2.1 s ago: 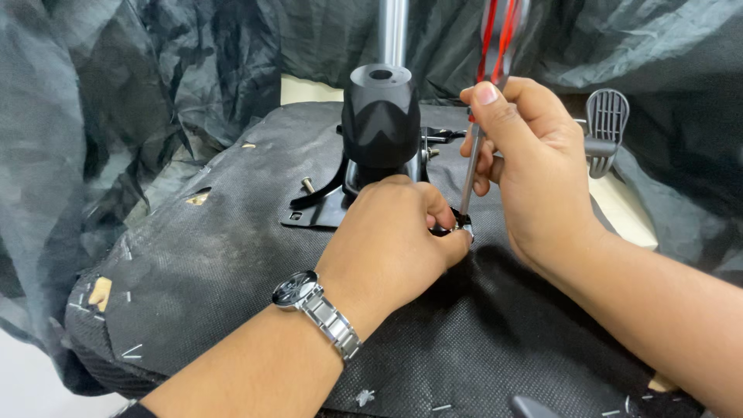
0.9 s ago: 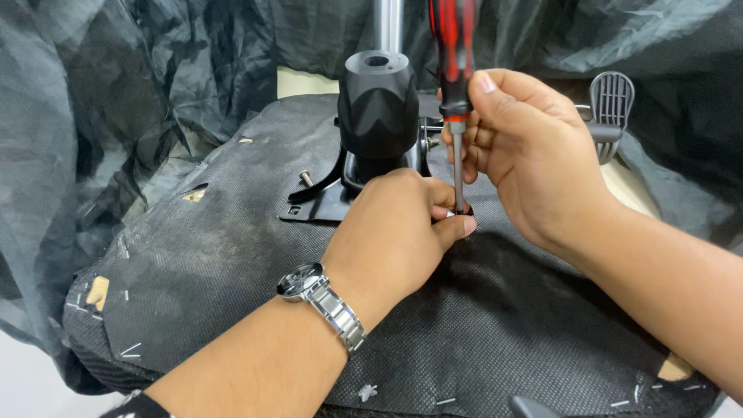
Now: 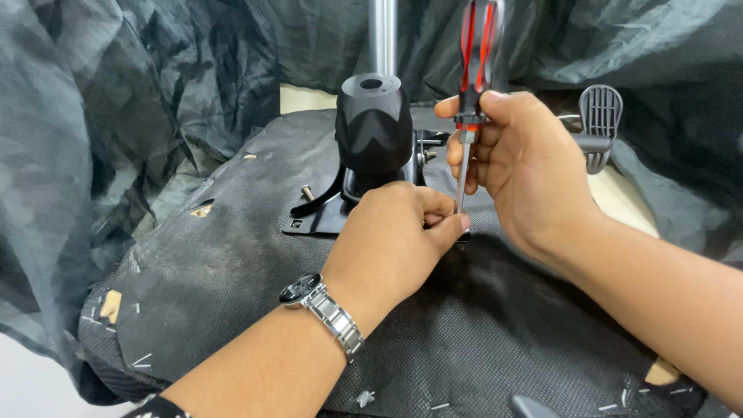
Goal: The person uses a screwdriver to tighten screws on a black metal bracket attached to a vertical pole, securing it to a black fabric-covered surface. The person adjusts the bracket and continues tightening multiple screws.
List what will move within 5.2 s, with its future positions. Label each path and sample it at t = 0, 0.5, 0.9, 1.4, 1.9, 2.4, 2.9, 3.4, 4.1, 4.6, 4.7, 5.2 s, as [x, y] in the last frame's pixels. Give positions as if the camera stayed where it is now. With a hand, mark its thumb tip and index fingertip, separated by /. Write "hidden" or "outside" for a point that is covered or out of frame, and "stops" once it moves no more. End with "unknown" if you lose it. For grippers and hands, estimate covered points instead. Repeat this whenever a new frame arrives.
red and black screwdriver: [471, 93] [437, 89] [446, 88] [458, 89] [452, 95] [469, 93] [480, 82] [489, 86] [483, 88] [463, 93] [470, 92] [487, 90]
left hand: [467, 223]/[451, 225] [468, 216]/[438, 227] [471, 211]/[449, 224] [467, 230]/[446, 227] [466, 224]/[441, 229] [473, 213]/[461, 208] [486, 240]/[455, 219] [469, 237]/[443, 226] [454, 220]/[445, 210] [463, 211]/[451, 210] [464, 213]/[454, 205] [458, 225]/[453, 222]
right hand: [498, 97]/[443, 113] [459, 112]/[427, 127] [467, 101]/[449, 119] [483, 90]/[459, 103] [466, 103]/[446, 94] [449, 112]/[454, 119] [472, 95]/[453, 102] [481, 95]/[463, 98] [479, 94]/[451, 96] [463, 105]/[463, 108] [444, 111]/[450, 113] [471, 99]/[480, 94]

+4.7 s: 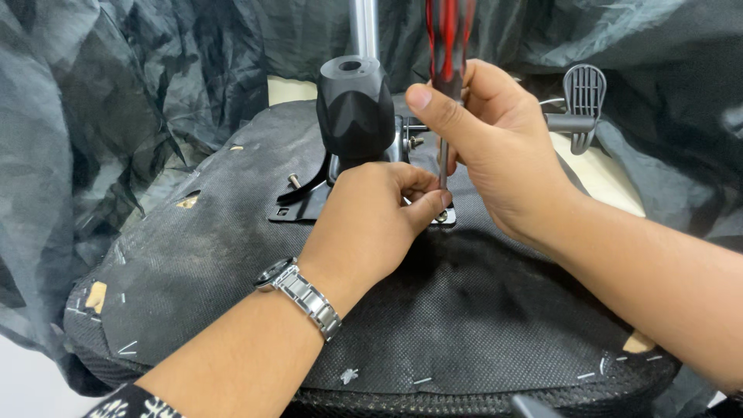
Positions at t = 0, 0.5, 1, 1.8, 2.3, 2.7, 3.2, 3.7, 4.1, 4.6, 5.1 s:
red and black screwdriver: [447, 77] [463, 74] [427, 87] [433, 81] [440, 75] [441, 77] [437, 79] [450, 65] [449, 75] stops
left hand: [447, 198]/[438, 191] [441, 211]/[437, 207] [450, 210]/[438, 203] [446, 204]/[442, 195] [444, 199]/[446, 197] [446, 208]/[439, 193] [446, 207]/[446, 199] [443, 209]/[442, 199] [444, 212]/[437, 200] [439, 208]/[440, 191] [442, 210]/[441, 197]
right hand: [422, 96]/[429, 98] [447, 83]/[458, 78] [446, 85]/[415, 101] [450, 83]/[425, 98] [435, 84]/[438, 96] [453, 83]/[446, 81] [465, 63]/[445, 93] [438, 78]/[453, 63] [479, 61]/[446, 65] [423, 93]/[433, 80] [471, 73]/[447, 78]

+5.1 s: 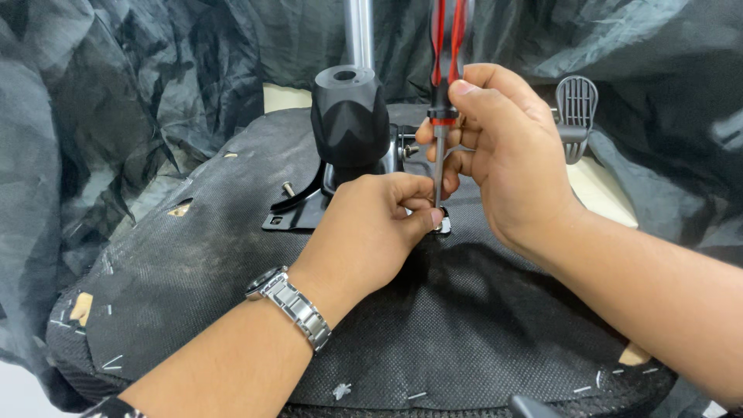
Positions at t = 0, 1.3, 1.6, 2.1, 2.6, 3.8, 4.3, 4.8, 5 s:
right hand: [466, 85]/[443, 89] [438, 102]/[442, 79] [459, 96]/[441, 89] [454, 88]/[447, 84] [421, 107]/[415, 95] [461, 96]/[437, 72] [422, 108]/[433, 70] [417, 113]/[421, 94] [419, 111]/[428, 88]

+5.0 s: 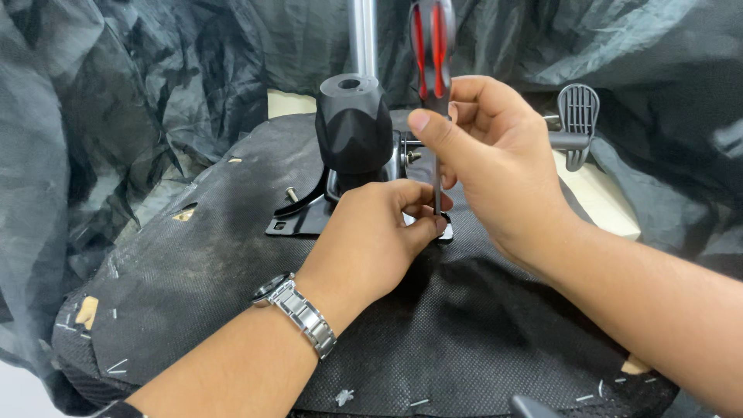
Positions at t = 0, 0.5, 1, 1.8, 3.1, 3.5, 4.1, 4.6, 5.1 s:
left hand: [442, 221]/[440, 208] [441, 221]/[441, 207] [439, 221]/[442, 207] [441, 220]/[440, 207] [438, 225]/[435, 211] [425, 215]/[436, 212] [438, 223]/[435, 211] [432, 222]/[438, 205] [431, 222]/[433, 205]
right hand: [420, 120]/[429, 97] [437, 113]/[436, 100] [431, 118]/[434, 84] [439, 110]/[438, 76] [430, 113]/[436, 89] [458, 107]/[431, 88] [444, 106]/[452, 83] [464, 101]/[438, 89] [454, 99]/[447, 81]

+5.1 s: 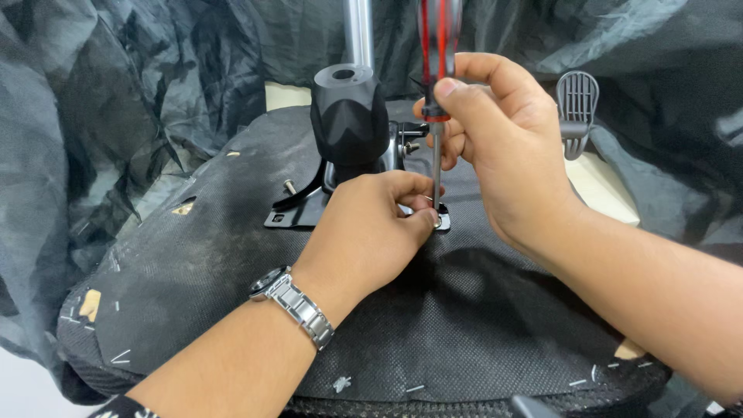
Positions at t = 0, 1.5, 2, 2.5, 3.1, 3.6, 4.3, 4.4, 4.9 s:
red and black screwdriver: [438, 81] [453, 84] [450, 84] [453, 83] [441, 84] [449, 81] [447, 78] [451, 77] [454, 84]
left hand: [430, 214]/[432, 196] [434, 224]/[423, 203] [437, 225]/[438, 201] [436, 224]/[429, 207] [434, 221]/[436, 203] [413, 211]/[432, 200] [435, 203]/[437, 195] stops
right hand: [453, 88]/[446, 70] [442, 95]/[453, 74] [423, 109]/[431, 86] [455, 102]/[432, 86] [465, 90]/[442, 86] [440, 93]/[447, 67] [434, 91]/[424, 77] [431, 96]/[427, 73] [480, 94]/[437, 83]

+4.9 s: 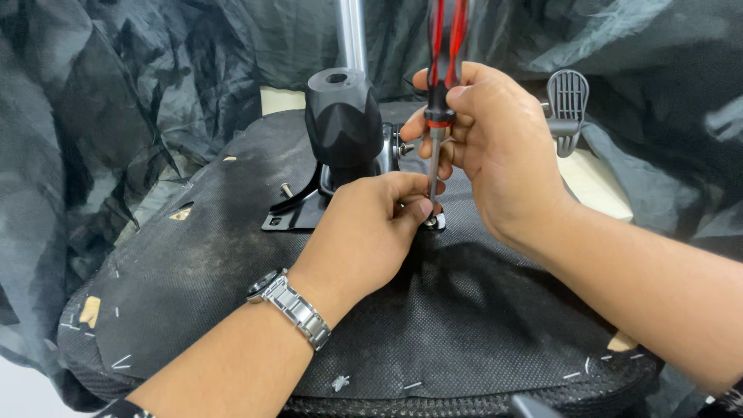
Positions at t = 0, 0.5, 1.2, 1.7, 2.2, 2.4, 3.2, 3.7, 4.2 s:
red and black screwdriver: [442, 86] [435, 83] [417, 90] [421, 90] [438, 84] [423, 86] [427, 86] [431, 86] [435, 86]
right hand: [468, 94]/[427, 85] [416, 97]/[424, 80] [428, 90]/[432, 76] [403, 122]/[421, 104] [447, 99]/[427, 91] [412, 104]/[416, 112] [423, 95]/[422, 111] [442, 80]/[429, 87] [424, 97]/[412, 96]

